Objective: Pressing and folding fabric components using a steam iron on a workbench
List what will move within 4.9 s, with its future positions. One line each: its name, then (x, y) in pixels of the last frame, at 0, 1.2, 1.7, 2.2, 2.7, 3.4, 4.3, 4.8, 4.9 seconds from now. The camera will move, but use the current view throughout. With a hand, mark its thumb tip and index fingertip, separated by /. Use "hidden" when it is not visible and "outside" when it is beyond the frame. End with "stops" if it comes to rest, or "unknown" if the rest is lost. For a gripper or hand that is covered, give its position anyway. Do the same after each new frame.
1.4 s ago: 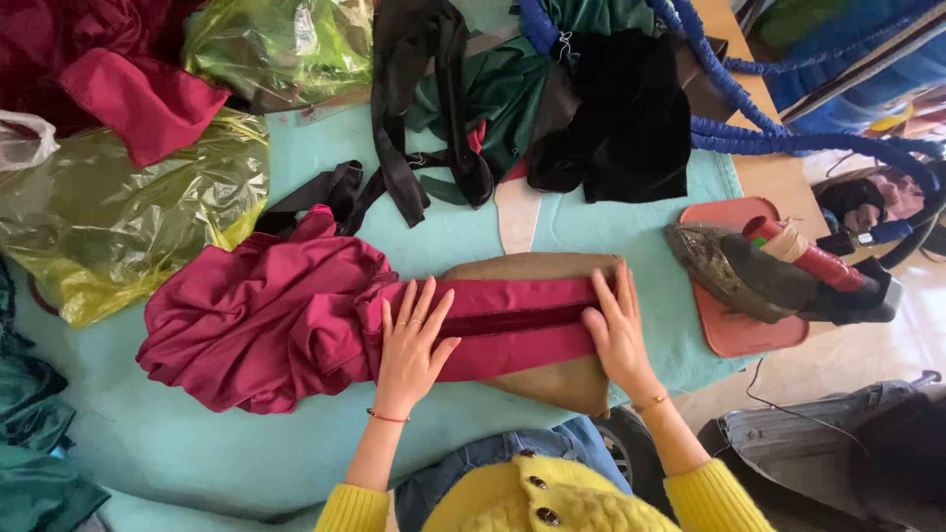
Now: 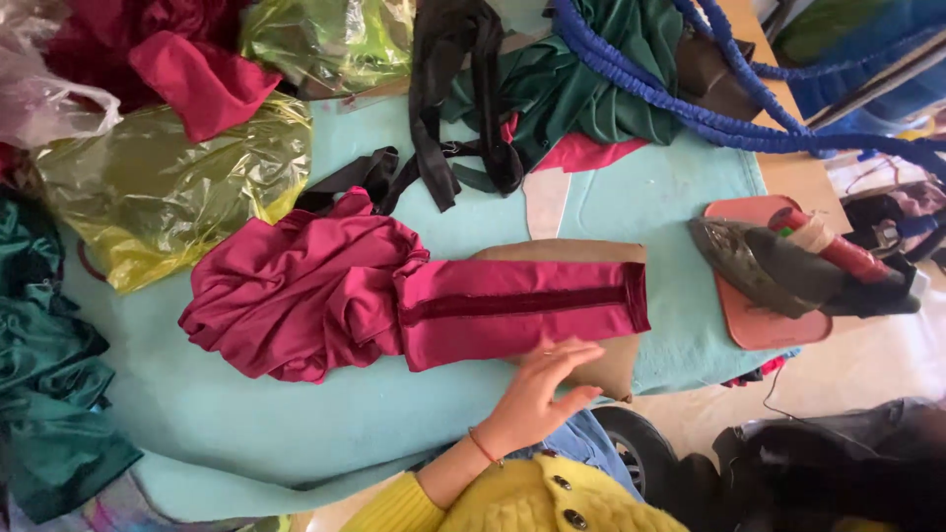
magenta satin garment: (355, 300) (355, 300) (355, 300) (355, 300) (355, 300) (355, 300) (324, 293) stops
black pressing cloth: hidden (719, 407) (548, 318) (569, 315) (576, 312) (595, 303) (553, 315) stops
steam iron with red handle: (801, 269) (801, 269) (801, 269) (801, 269) (801, 269) (801, 269) (708, 309) (542, 315) (572, 312)
left hand: (596, 391)/(601, 352) (586, 439)/(601, 419) (457, 364)/(430, 342) (591, 347)/(585, 297) (592, 347)/(592, 300) (577, 351)/(569, 299) (470, 336)/(449, 305) (435, 339)/(424, 310) (438, 339)/(426, 310)
right hand: (862, 428)/(866, 467) (852, 380)/(818, 330) (553, 239)/(550, 209) (675, 325)/(661, 326) (681, 351)/(679, 331) (606, 345)/(609, 291) (703, 293)/(715, 271) (494, 322)/(517, 298) (523, 324)/(547, 297)

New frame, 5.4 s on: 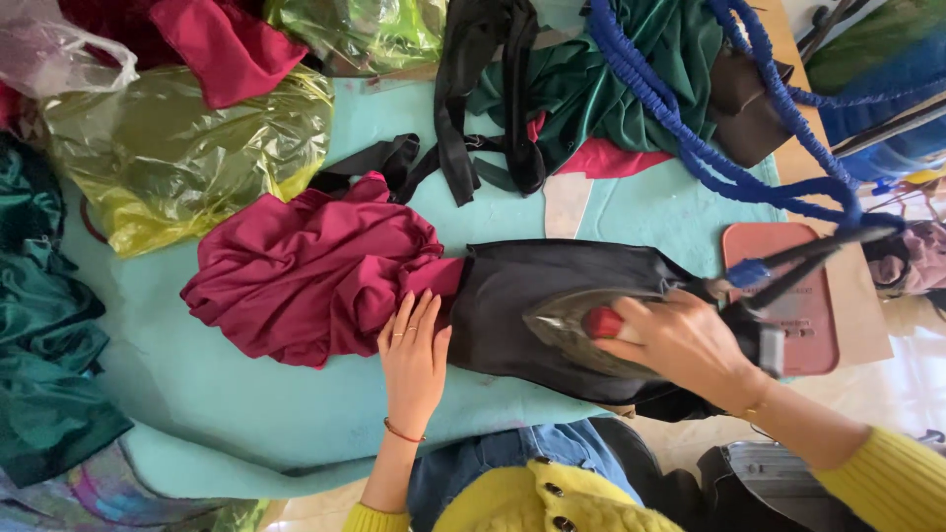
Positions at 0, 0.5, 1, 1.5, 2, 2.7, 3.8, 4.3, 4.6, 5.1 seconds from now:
magenta satin garment: (328, 276) (328, 275) (332, 278) (336, 276) (341, 277) (346, 276) (347, 277) (351, 280) (377, 276) (377, 276)
black pressing cloth: (554, 313) (554, 313) (554, 313) (554, 313) (554, 313) (554, 313) (554, 313) (554, 313) (597, 324) (667, 367)
steam iron with red handle: (643, 332) (619, 326) (664, 327) (643, 324) (644, 323) (651, 321) (640, 322) (799, 321) (838, 292) (835, 288)
left hand: (449, 329)/(439, 299) (433, 328)/(432, 298) (451, 323)/(441, 297) (451, 323)/(442, 298) (453, 324)/(443, 301) (452, 326)/(444, 301) (455, 324)/(445, 306) (451, 322)/(451, 328) (462, 328)/(460, 330) (691, 458)/(686, 453)
right hand: (597, 344)/(621, 317) (563, 333)/(597, 306) (608, 335)/(644, 311) (588, 335)/(629, 312) (587, 332)/(627, 310) (596, 333)/(632, 308) (580, 349)/(608, 309) (767, 301)/(789, 273) (816, 270)/(843, 257) (719, 389)/(670, 375)

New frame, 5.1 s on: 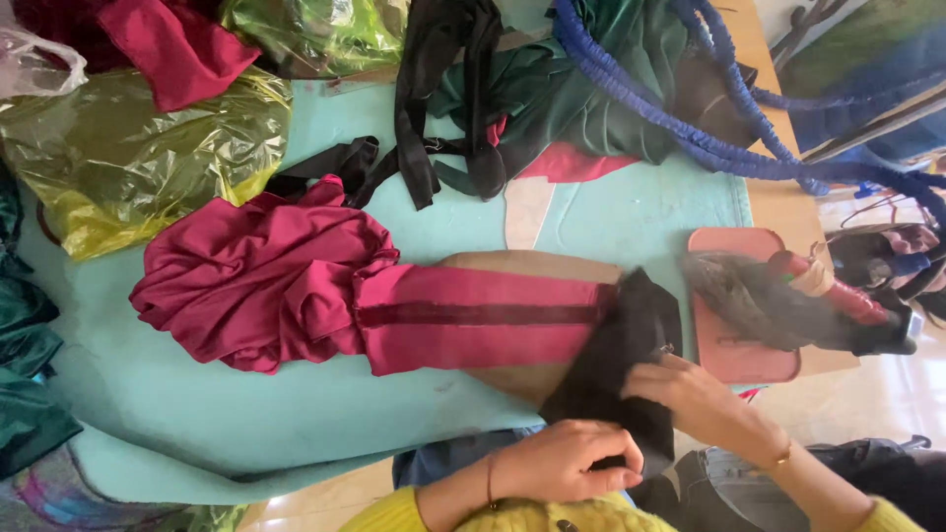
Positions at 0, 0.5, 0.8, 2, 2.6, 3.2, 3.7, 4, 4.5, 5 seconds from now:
magenta satin garment: (310, 288) (303, 283) (298, 276) (270, 270) (267, 271) (237, 285) (233, 285) (258, 262) (311, 253) (307, 253)
black pressing cloth: (618, 377) (752, 157) (598, 117) stops
left hand: (632, 473)/(630, 467) (497, 358)/(491, 313) (482, 354)/(477, 313) (559, 354)/(561, 324) (492, 316)/(498, 301) (440, 389)/(447, 380) (360, 191)/(347, 177) (452, 240)/(462, 233) (507, 340)/(514, 302) (513, 340)/(514, 306)
right hand: (677, 399)/(627, 384) (920, 29)/(904, 26) (623, 268)/(620, 276) (582, 349)/(580, 351) (570, 336)/(555, 322) (510, 391)/(509, 348) (447, 173)/(445, 158) (508, 189)/(509, 192) (566, 301)/(553, 273) (572, 326)/(555, 286)

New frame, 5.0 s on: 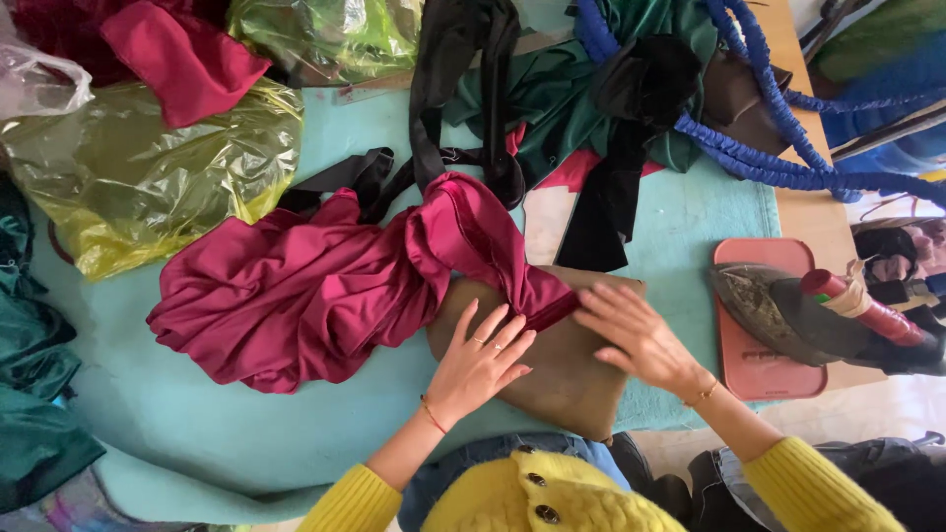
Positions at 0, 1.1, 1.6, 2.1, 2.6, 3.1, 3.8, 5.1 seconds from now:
black pressing cloth: (627, 136) (627, 136) (627, 136) (627, 136) (627, 136) (667, 189) (641, 209) (556, 296)
left hand: (534, 367)/(535, 332) (488, 270)/(476, 272) (455, 271)/(452, 274) (530, 362)/(533, 322) (529, 365)/(532, 324) (538, 354)/(530, 325) (601, 206)/(620, 187) (480, 370)/(450, 332)
right hand: (595, 354)/(577, 310) (502, 263)/(494, 261) (545, 234)/(539, 234) (550, 348)/(534, 304) (611, 249)/(630, 231) (725, 212)/(718, 217) (649, 219)/(687, 168) (621, 377)/(622, 354)

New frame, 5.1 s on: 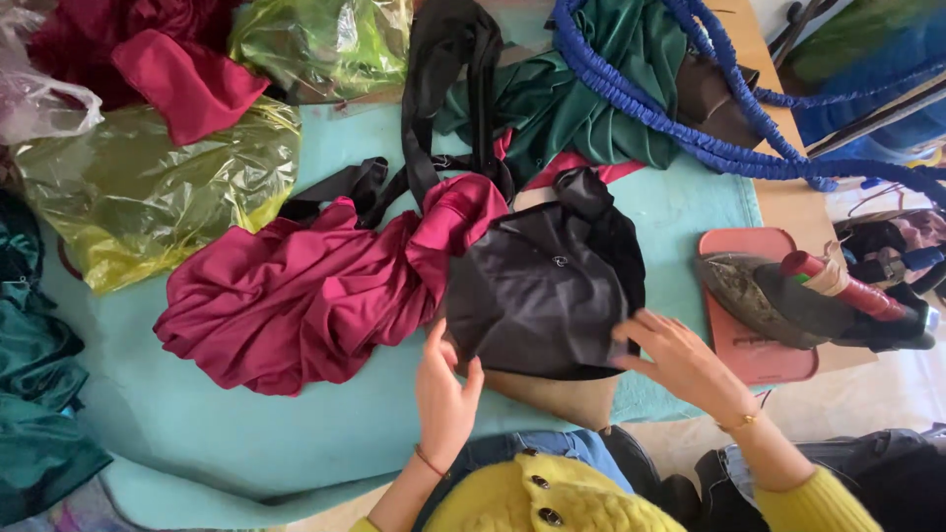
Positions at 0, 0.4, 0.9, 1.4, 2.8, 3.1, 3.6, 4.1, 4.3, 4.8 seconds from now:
steam iron with red handle: (807, 300) (807, 300) (808, 298) (729, 318) (607, 325) (608, 325) (610, 325) (643, 325) (688, 328) (795, 321)
left hand: (477, 360)/(447, 324) (527, 362)/(522, 313) (526, 360)/(518, 313) (524, 357)/(507, 318) (448, 349)/(445, 339) (455, 345)/(452, 336) (466, 346)/(462, 335) (495, 369)/(485, 347) (489, 373)/(486, 353) (479, 352)/(479, 358)
right hand: (615, 362)/(615, 340) (550, 359)/(541, 307) (782, 281)/(824, 236) (736, 295)/(745, 269) (569, 339)/(606, 315) (568, 336)/(605, 313) (569, 343)/(609, 311) (606, 332)/(642, 302) (657, 325)/(692, 301) (773, 302)/(812, 292)

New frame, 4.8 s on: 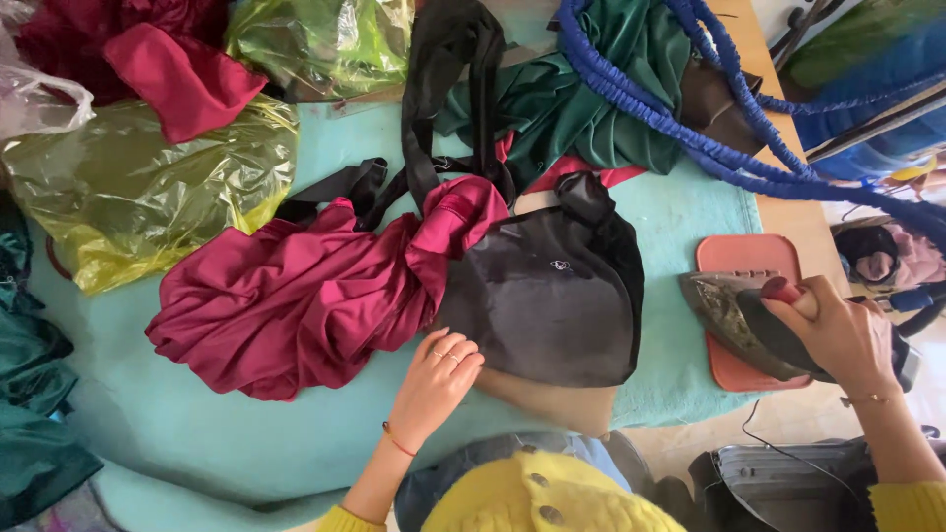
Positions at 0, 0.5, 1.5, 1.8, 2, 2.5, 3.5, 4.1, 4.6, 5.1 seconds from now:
magenta satin garment: (310, 299) (310, 299) (318, 298) (321, 297) (321, 294) (318, 305) (323, 347) (293, 254) (379, 321) (345, 343)
black pressing cloth: (544, 288) (580, 259) (624, 212) stops
steam iron with red handle: (791, 328) (768, 320) stops
left hand: (477, 358)/(476, 364) (592, 302)/(601, 279) (490, 302)/(505, 302) (505, 307)/(504, 287) (498, 308)/(499, 293) (444, 352)/(429, 328) (265, 466)/(239, 449) (135, 433)/(71, 433) (232, 405)/(200, 385) (409, 459)/(416, 421)
right hand: (770, 309)/(808, 299) (597, 295)/(603, 268) (547, 334)/(531, 287) (544, 292)/(535, 297) (555, 284)/(536, 292) (837, 304)/(825, 288) (261, 251)/(254, 224) (457, 108)/(465, 102) (532, 340)/(522, 318) (350, 410)/(317, 384)

